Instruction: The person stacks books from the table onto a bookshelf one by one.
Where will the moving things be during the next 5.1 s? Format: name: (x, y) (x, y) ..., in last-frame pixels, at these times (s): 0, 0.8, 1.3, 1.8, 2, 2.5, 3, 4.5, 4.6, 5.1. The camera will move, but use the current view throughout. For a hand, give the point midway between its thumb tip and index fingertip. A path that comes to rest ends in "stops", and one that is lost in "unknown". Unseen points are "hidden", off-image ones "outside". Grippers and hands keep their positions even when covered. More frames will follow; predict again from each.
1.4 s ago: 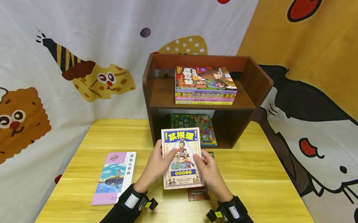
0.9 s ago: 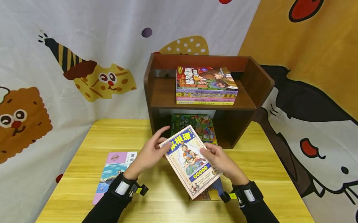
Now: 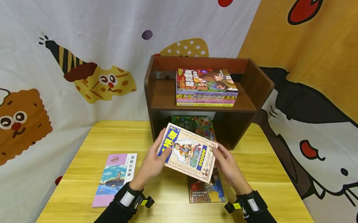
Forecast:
cream book with blue and yellow title: (187, 152) (193, 145) (193, 142) (193, 140) (192, 136) (192, 130) stops
left hand: (169, 139) (174, 139) (176, 139) (176, 146) (177, 142) (176, 138) (175, 138) (119, 165) (115, 168) (118, 166)
right hand: (216, 146) (218, 143) (215, 140) (213, 148) (213, 144) (212, 138) (212, 138) (208, 161) stops

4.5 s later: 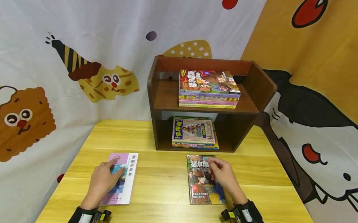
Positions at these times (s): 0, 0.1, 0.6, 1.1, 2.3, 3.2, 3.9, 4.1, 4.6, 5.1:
pink and white book with whale picture: (119, 178) (118, 178) (122, 175) (149, 169) (187, 164) (187, 150) (196, 138) (202, 122) (210, 89) (211, 85)
left hand: (121, 165) (117, 167) (119, 165) (150, 157) (166, 137) (169, 136) (172, 131) (175, 115) (182, 82) (186, 89)
right hand: (209, 162) (209, 162) (209, 161) (202, 160) (195, 153) (213, 140) (226, 139) (235, 124) (240, 91) (239, 92)

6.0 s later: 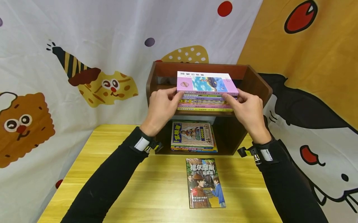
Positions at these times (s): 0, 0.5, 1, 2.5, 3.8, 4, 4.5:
Sherlock Holmes cartoon book: (205, 182) (205, 182) (205, 182) (204, 182) (193, 168) (193, 174) (191, 161)
left hand: (183, 90) (178, 102) (176, 142) (193, 169) (176, 144) (181, 147) (175, 145)
right hand: (231, 93) (242, 102) (209, 150) (214, 170) (208, 163) (208, 164) (213, 154)

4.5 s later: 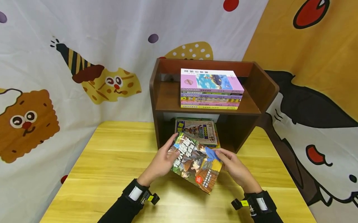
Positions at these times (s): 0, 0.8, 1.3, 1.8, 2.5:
Sherlock Holmes cartoon book: (196, 162) (195, 145) (196, 142) (196, 140) (195, 132)
left hand: (179, 143) (175, 139) (177, 136) (179, 144) (182, 144)
right hand: (217, 153) (220, 146) (220, 142) (216, 145) (213, 140)

